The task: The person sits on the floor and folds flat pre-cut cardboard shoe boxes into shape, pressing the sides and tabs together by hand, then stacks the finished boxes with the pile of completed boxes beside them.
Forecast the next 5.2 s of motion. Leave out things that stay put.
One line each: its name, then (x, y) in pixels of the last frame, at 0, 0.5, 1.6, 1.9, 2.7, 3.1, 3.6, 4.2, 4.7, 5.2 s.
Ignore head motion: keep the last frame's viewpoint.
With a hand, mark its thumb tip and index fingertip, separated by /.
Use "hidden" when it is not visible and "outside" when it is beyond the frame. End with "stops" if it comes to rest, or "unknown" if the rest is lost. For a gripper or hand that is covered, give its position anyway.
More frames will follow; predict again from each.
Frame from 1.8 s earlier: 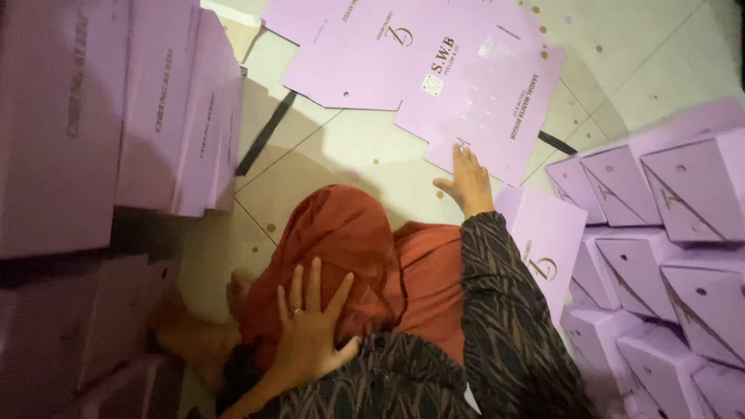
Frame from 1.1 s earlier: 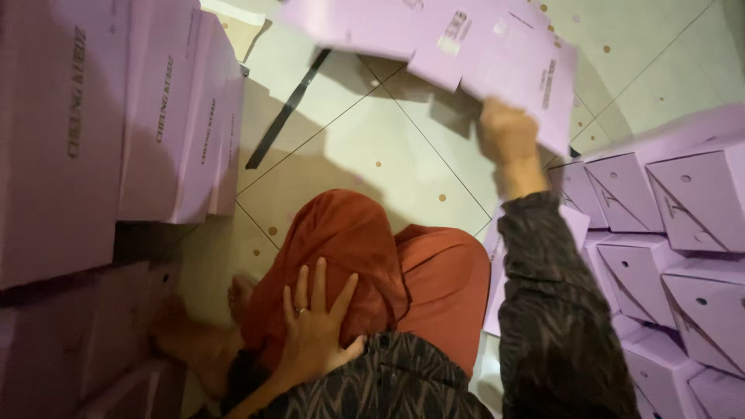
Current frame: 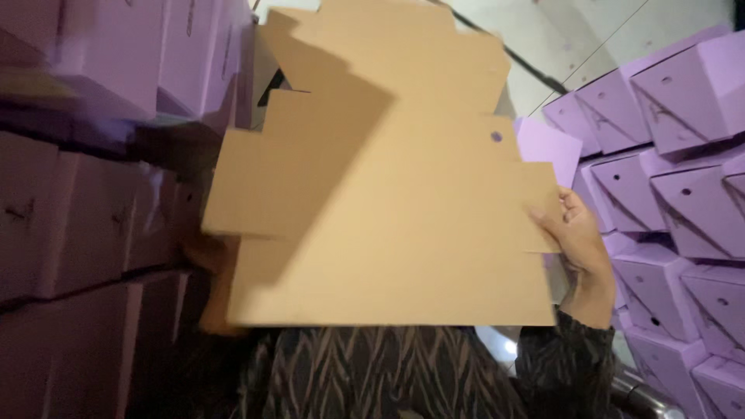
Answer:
lilac and brown cardboard shoe box blank: (384, 175) (387, 177) (400, 168) (401, 169) (399, 169) (400, 161) (403, 148) (402, 133) (405, 130) (404, 118)
left hand: (222, 152)/(267, 129) (319, 167)/(276, 131) (346, 207)/(345, 152) (348, 205)/(353, 159) (279, 203)/(273, 167) (353, 295)/(386, 245) (322, 267)/(336, 225) (332, 176)/(308, 137) (328, 177)/(307, 131) (426, 234)/(435, 182)
right hand: (535, 212)/(542, 190) (493, 237)/(497, 197) (496, 168)/(500, 157) (486, 161)/(505, 142) (575, 221)/(583, 201) (470, 321)/(453, 234) (488, 286)/(462, 245) (474, 216)/(487, 207) (464, 213)/(487, 191) (501, 226)/(520, 229)

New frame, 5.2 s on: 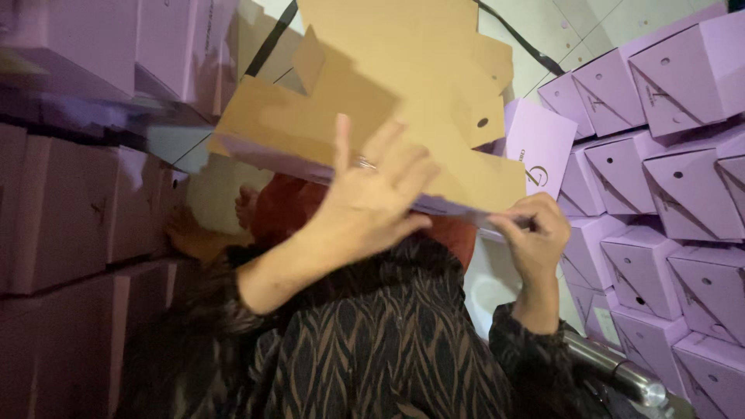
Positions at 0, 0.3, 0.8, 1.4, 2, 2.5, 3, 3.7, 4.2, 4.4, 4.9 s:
lilac and brown cardboard shoe box blank: (396, 105) (382, 106) (375, 111) (379, 118) (383, 140) (378, 124) (400, 141) (424, 119) (422, 111) (421, 111) (423, 100)
left hand: (417, 224)/(427, 171) (443, 223)/(423, 212) (418, 218)/(396, 212) (412, 245)/(399, 237) (405, 267)/(387, 255) (401, 227)/(380, 221) (438, 255)/(419, 229) (379, 217)/(382, 192) (368, 207)/(356, 203) (362, 207)/(361, 192) (381, 199)/(370, 194)
right hand: (491, 214)/(509, 217) (492, 240)/(493, 220) (485, 241)/(473, 227) (487, 228)/(454, 216) (403, 245)/(392, 230) (505, 289)/(498, 239) (482, 249)/(481, 236) (396, 213)/(396, 189) (382, 199)/(377, 201) (383, 190)/(384, 187) (396, 199)/(392, 196)

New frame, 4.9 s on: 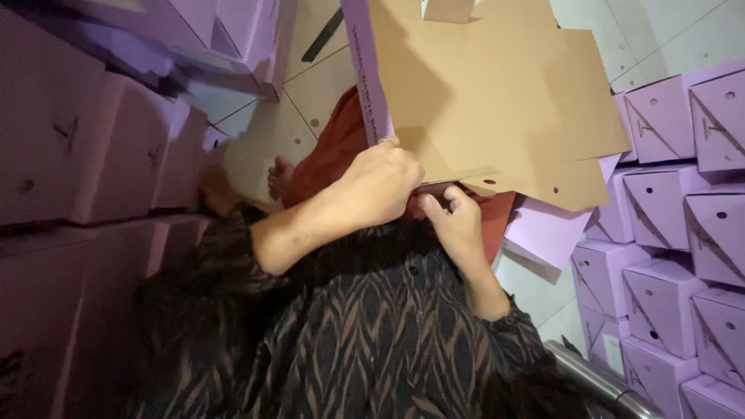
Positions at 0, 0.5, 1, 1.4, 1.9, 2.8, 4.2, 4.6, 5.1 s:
left hand: (413, 194)/(403, 188) (408, 178)/(412, 170) (409, 192)/(405, 172) (405, 191)/(403, 171) (407, 182)/(404, 177) (410, 183)/(410, 177) (405, 209)/(407, 204) (399, 200)/(399, 196) (398, 202)/(398, 201)

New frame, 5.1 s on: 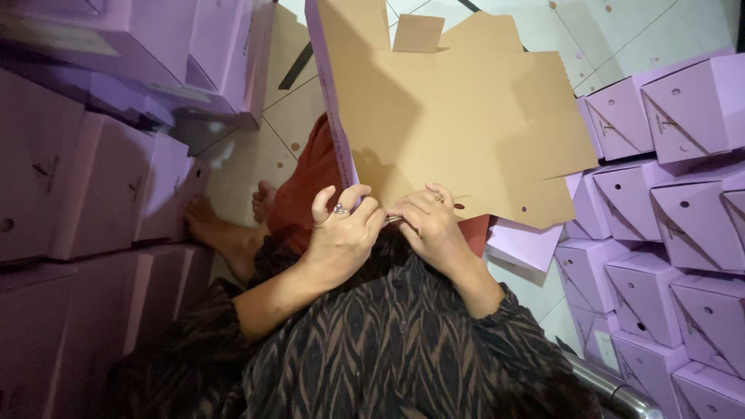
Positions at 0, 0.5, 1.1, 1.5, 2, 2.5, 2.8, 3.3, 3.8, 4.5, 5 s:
lilac and brown cardboard shoe box blank: (442, 128) (437, 118) (397, 111) (380, 107) (415, 123) (430, 133) (429, 135) (437, 135) (439, 137) (425, 141) (423, 139)
left hand: (379, 219)/(379, 217) (374, 203)/(370, 196) (420, 242)/(437, 215) (311, 163)/(242, 116) (371, 183)/(364, 178) (408, 212)/(402, 198) (415, 216)/(399, 200) (406, 224)/(399, 223) (398, 224)/(401, 212) (408, 239)/(401, 232) (413, 242)/(412, 234)
right hand: (401, 224)/(394, 211) (425, 220)/(439, 208) (447, 221)/(482, 180) (476, 225)/(477, 196) (466, 215)/(467, 200) (426, 220)/(453, 217) (428, 227)/(457, 229) (474, 234)/(495, 231) (480, 218)/(493, 210) (419, 239)/(432, 238) (418, 236)/(446, 227)

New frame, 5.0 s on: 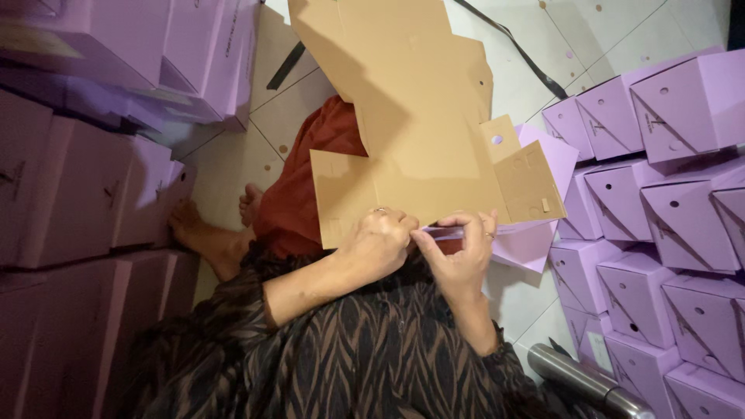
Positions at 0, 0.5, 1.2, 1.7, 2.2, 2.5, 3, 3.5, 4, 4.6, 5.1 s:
lilac and brown cardboard shoe box blank: (421, 134) (431, 138) (421, 145) (451, 152) (442, 152) (443, 139) (420, 134) (433, 124) (431, 139) (446, 135) (457, 119)
left hand: (412, 239)/(411, 231) (350, 203)/(366, 152) (462, 223)/(442, 174) (376, 177)/(361, 171) (444, 244)/(454, 202) (442, 220)/(451, 161) (422, 205)/(410, 171) (427, 229)/(445, 191) (418, 235)/(422, 234) (450, 220)/(450, 218) (470, 224)/(475, 216)
right hand: (417, 232)/(445, 224) (491, 231)/(502, 236) (490, 262)/(512, 260) (687, 303)/(689, 306) (634, 288)/(624, 288) (562, 276)/(567, 283) (480, 254)/(497, 255) (460, 256)/(469, 250) (453, 257)/(455, 252) (472, 236)/(481, 229) (476, 236)/(468, 229)

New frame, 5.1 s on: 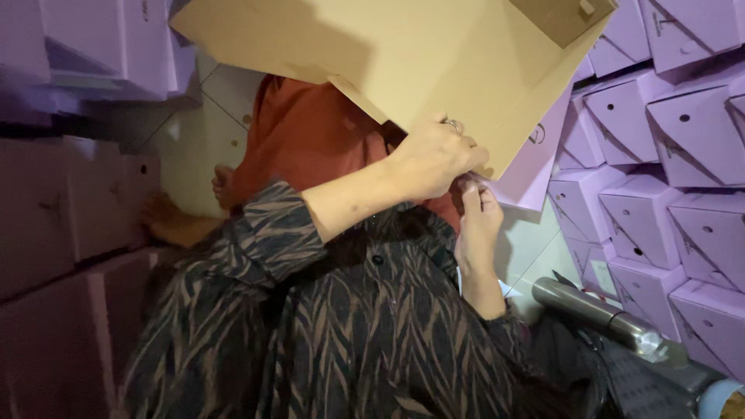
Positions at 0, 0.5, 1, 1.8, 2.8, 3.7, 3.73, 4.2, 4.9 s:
lilac and brown cardboard shoe box blank: (436, 56) (420, 62) (419, 54) (419, 57) (430, 59) (431, 63) (433, 63) (435, 59) (432, 74)
left hand: (461, 174)/(466, 164) (455, 169)/(452, 170) (441, 158)/(439, 160) (450, 162)/(443, 157) (438, 157)/(436, 162) (449, 168)/(452, 162) (449, 168)/(450, 163) (418, 193)/(440, 170) (413, 201)/(430, 171)
right hand: (471, 183)/(462, 177) (466, 179)/(449, 177) (450, 184)/(440, 174) (446, 179)/(439, 173) (428, 198)/(428, 187) (440, 197)/(439, 181) (438, 196)/(438, 181) (434, 195)/(433, 181) (434, 199)/(436, 192)

